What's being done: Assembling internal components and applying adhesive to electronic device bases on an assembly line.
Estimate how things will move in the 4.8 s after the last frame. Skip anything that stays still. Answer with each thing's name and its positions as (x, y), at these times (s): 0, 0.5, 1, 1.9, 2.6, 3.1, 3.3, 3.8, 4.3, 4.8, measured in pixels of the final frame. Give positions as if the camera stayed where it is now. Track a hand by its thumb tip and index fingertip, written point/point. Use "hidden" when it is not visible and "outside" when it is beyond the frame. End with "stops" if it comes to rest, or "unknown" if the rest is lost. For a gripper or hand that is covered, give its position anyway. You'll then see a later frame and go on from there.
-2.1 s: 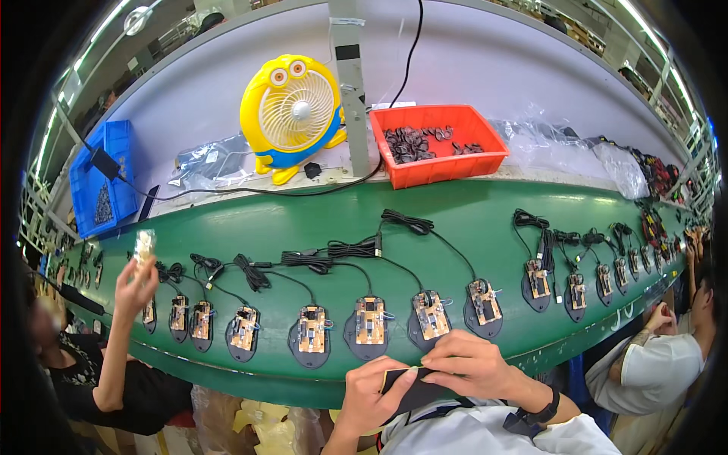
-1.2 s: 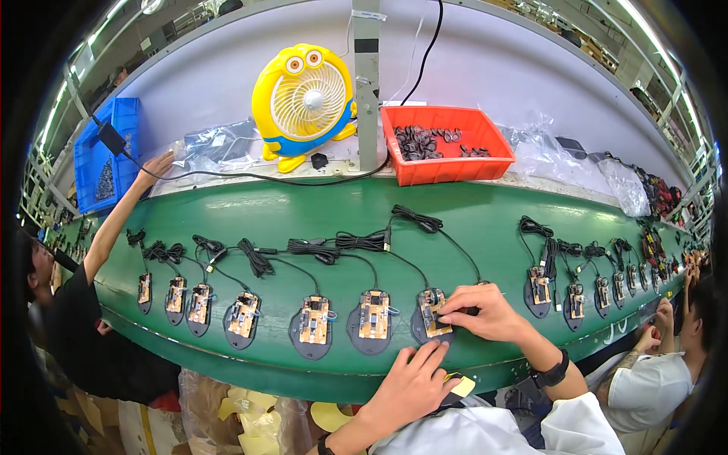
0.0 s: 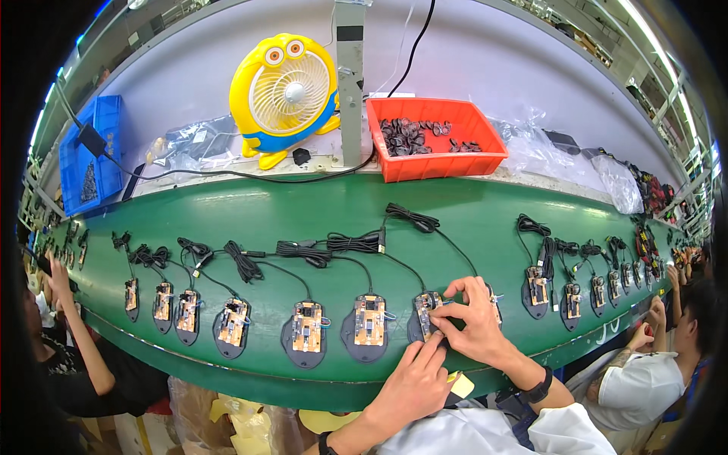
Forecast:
black adhesive sheet with yellow backing: (457, 388) (455, 391) (451, 386) (408, 383) (411, 386) (404, 379) (382, 371) (363, 392) (359, 392) (380, 393)
wired mouse base with circuit board: (367, 326) (367, 326) (367, 326) (380, 321) stops
black scroll wheel: hidden hidden hidden (385, 252) (387, 298) (385, 300) stops
left hand: (453, 379)/(432, 374) (452, 380)/(431, 376) (449, 381)/(427, 375) (409, 372)/(386, 371) (410, 369)/(388, 369) (403, 372)/(388, 366) (381, 371)/(376, 367) (346, 368)/(339, 390) (333, 362)/(331, 385) (363, 379)/(350, 389)
right hand: (439, 324)/(434, 307) (445, 323)/(451, 261) (454, 313)/(434, 263) (409, 258)/(399, 245) (399, 309)/(388, 289) (402, 334)/(386, 304) (397, 374)/(388, 357) (369, 381)/(369, 368) (359, 384)/(355, 378) (399, 338)/(403, 334)

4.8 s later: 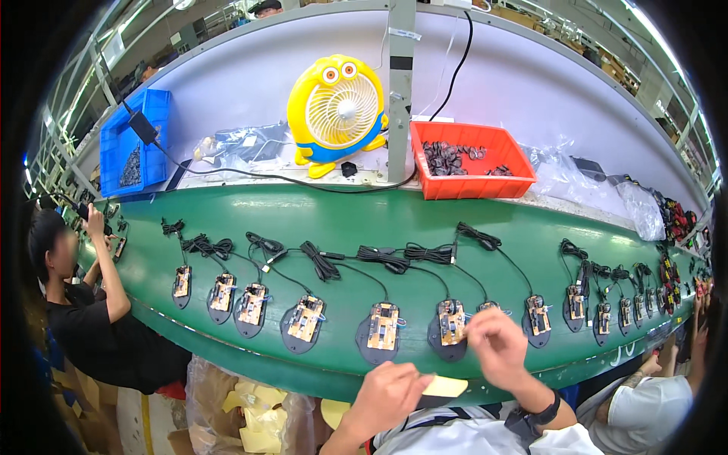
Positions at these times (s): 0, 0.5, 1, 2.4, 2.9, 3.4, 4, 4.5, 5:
black adhesive sheet with yellow backing: (439, 389) (465, 402) (465, 403) (464, 402) (462, 404) (462, 399) (433, 392) (409, 384) (414, 397)
wired mouse base with circuit board: (449, 329) (449, 326) (449, 325) (448, 322) (447, 322) (442, 320) (419, 325) stops
black scroll wheel: hidden hidden hidden hidden hidden hidden hidden (457, 152) (395, 310)
left hand: (426, 375)/(411, 385) (470, 388)/(442, 385) (468, 389)/(442, 384) (468, 386)/(442, 383) (467, 387)/(442, 381) (467, 385)/(445, 378) (393, 382)/(383, 378) (401, 382)/(389, 374) (412, 378)/(390, 375)
right hand: (462, 338)/(467, 335) (461, 332)/(460, 327) (459, 336)/(457, 331) (459, 334)/(458, 324) (458, 331)/(478, 276) (467, 336)/(473, 277) (451, 172)/(442, 158) (460, 164)/(461, 154) (413, 322)/(401, 303)

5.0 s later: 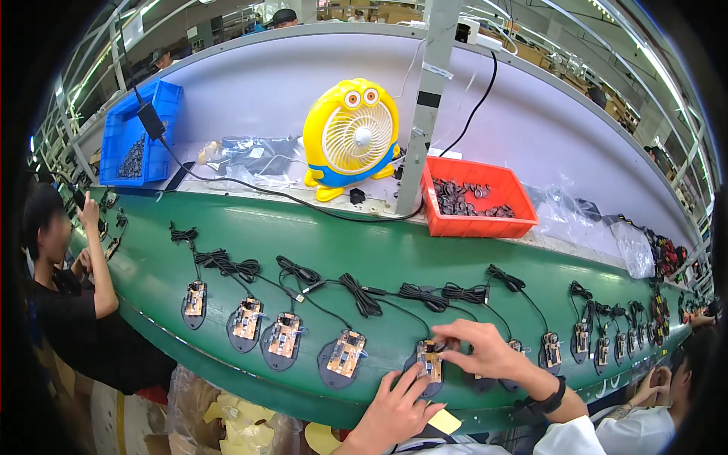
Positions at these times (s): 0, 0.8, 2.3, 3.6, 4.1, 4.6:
black adhesive sheet with yellow backing: (440, 424) (443, 423) (388, 421) (448, 421) stops
left hand: (439, 407)/(416, 405) (442, 405)/(428, 394) (386, 405)/(375, 409) (433, 424)/(422, 409) (436, 423)/(424, 408) (437, 420)/(428, 406)
right hand: (444, 356)/(434, 337) (439, 355)/(437, 327) (396, 412)/(393, 400) (443, 371)/(439, 366) (441, 373)/(437, 369) (436, 373)/(439, 354)

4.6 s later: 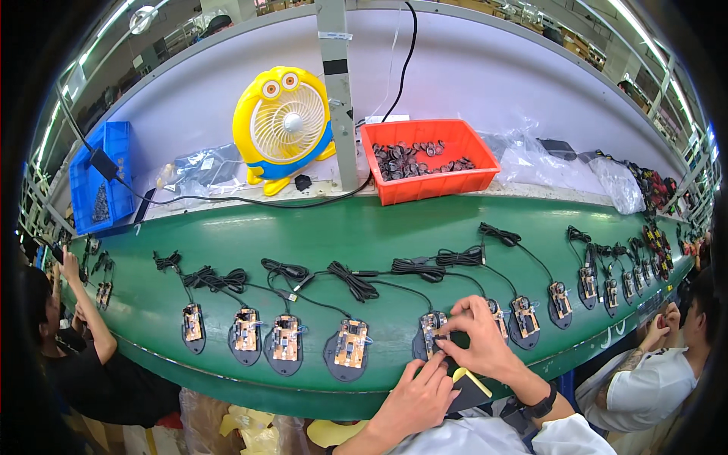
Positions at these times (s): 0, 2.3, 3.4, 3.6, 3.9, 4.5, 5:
black adhesive sheet with yellow backing: (468, 390) (404, 382) (397, 388) (393, 388) (383, 392) (316, 402) (311, 399)
wired mouse base with circuit board: (432, 338) (355, 345) (352, 347) (347, 344) (344, 348) (318, 349) (318, 349)
black scroll wheel: hidden (406, 144) (366, 325) (362, 323) (360, 325) hidden hidden
left hand: (454, 393)/(441, 381) (388, 387)/(376, 367) (382, 383)/(370, 372) (380, 382)/(369, 372) (368, 389)/(358, 382) (318, 397)/(314, 392) (309, 386)/(309, 384)
right hand: (443, 346)/(441, 326) (414, 153)/(409, 149) (372, 340)/(367, 322) (372, 340)/(362, 316) (369, 353)/(357, 317) (338, 397)/(330, 375) (332, 389)/(330, 375)

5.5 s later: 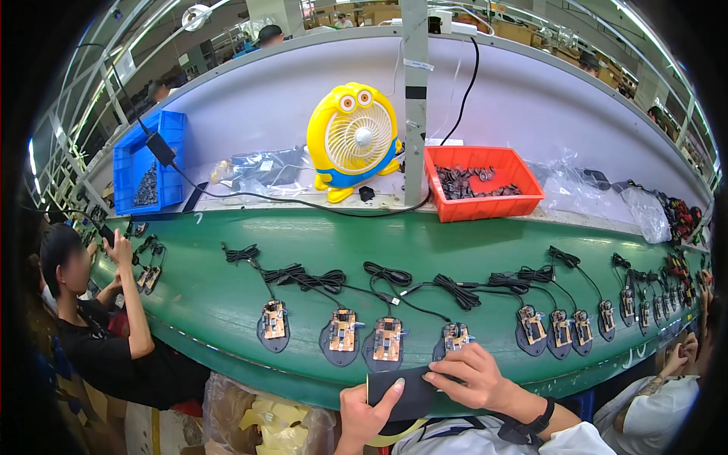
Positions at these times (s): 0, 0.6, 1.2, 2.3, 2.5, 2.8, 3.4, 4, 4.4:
black adhesive sheet with yellow backing: (403, 394) (398, 395) (397, 394) (401, 396) (453, 418) (473, 413) stops
small black adhesive strip: hidden hidden hidden (473, 341) (471, 336) (462, 351) stops
left hand: (400, 385)/(396, 382) (396, 386)/(393, 381) (398, 387)/(393, 381) (404, 394)/(398, 389) (450, 423)/(439, 411) (471, 421)/(454, 411) (469, 418)/(450, 407) stops
right hand: (440, 382)/(431, 375) (422, 384)/(422, 367) (421, 378)/(420, 370) (473, 335)/(475, 337) (479, 333)/(477, 324) (470, 353)/(464, 345) (466, 358)/(459, 352) (465, 358)/(460, 351) (462, 352)/(472, 304)

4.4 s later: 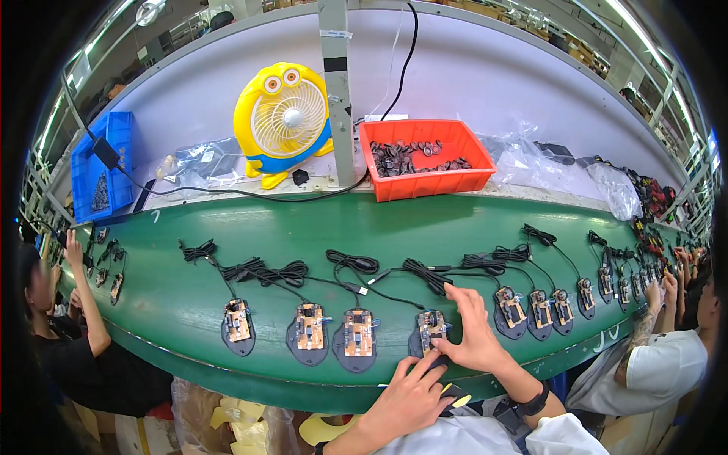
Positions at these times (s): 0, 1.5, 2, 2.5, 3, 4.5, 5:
black adhesive sheet with yellow backing: (455, 397) (380, 395) (345, 392) (346, 391) (397, 404) stops
wired mouse base with circuit board: (429, 336) (461, 318) (462, 307) stops
left hand: (450, 401)/(431, 391) (380, 397)/(371, 389) (338, 377)/(339, 377) (332, 372)/(330, 389) (397, 406)/(372, 400) (400, 399)/(375, 390) (399, 400)/(380, 381)
right hand: (436, 339)/(443, 289) (449, 314)/(449, 298) (368, 379)/(359, 365) (381, 386)/(369, 388) (376, 341)/(376, 335) (377, 341)/(376, 336) (376, 340)/(389, 294)

